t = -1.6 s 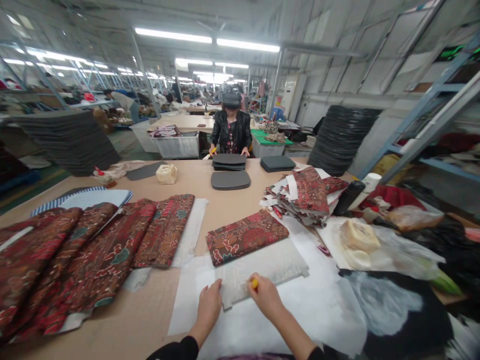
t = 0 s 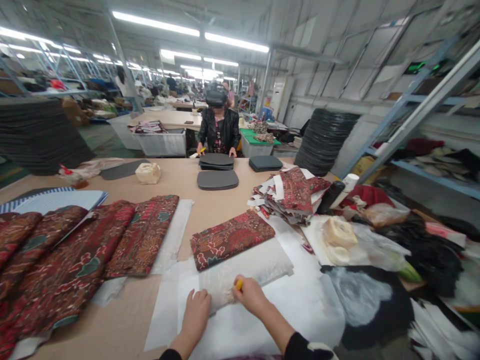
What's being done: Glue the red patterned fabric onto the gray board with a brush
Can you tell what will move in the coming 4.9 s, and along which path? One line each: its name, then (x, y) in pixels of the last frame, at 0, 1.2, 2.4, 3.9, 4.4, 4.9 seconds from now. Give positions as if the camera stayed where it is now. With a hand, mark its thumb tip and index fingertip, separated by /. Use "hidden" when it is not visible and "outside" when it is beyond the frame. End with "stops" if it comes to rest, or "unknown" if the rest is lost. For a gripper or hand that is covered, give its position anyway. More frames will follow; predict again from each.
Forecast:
yellow-handled brush: (238, 286) (293, 275) (284, 277) (385, 308) (251, 287) (230, 293)
red patterned fabric piece with gray backing: (247, 271) (250, 272) (235, 234) (234, 238) stops
left hand: (206, 302)/(211, 303) (214, 281)/(215, 286) (216, 255)/(216, 258) unknown
right hand: (238, 286)/(237, 286) (291, 269)/(290, 270) (288, 267)/(292, 278) (392, 306)/(383, 309) (251, 285)/(250, 285) (231, 291)/(230, 292)

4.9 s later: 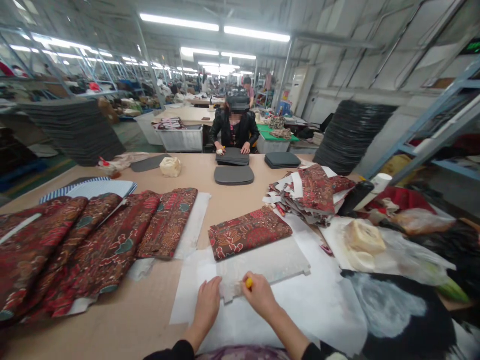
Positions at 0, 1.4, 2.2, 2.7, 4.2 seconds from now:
yellow-handled brush: (247, 285) (257, 280) (312, 263) hidden (388, 262)
red patterned fabric piece with gray backing: (263, 267) (263, 267) (263, 267) (264, 266) (266, 222)
left hand: (214, 291)/(221, 279) (222, 291)/(228, 287) (225, 287)/(227, 292) (225, 275)/(228, 278) unknown
right hand: (248, 283)/(247, 284) (253, 282)/(252, 282) (307, 260)/(307, 262) unknown

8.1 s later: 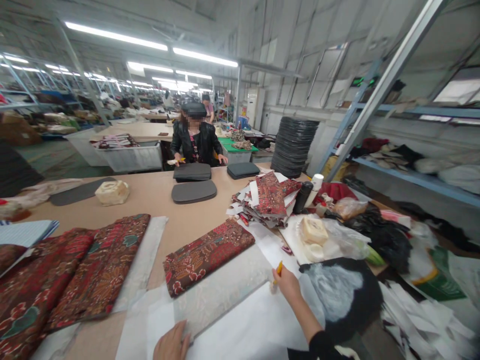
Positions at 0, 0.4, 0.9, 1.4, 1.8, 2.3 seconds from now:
yellow-handled brush: (277, 275) (203, 319) (194, 330) (196, 325) (202, 321) (240, 294)
left hand: (186, 335)/(185, 323) (184, 329)/(185, 318) (175, 322)/(179, 312) (175, 330)/(182, 315) (179, 334)/(187, 329) (184, 327)/(190, 332)
right hand: (276, 268)/(277, 273) (209, 319)/(205, 319) (192, 333)/(190, 334) (196, 326)/(195, 327) (199, 325)/(199, 324) (244, 287)/(244, 290)

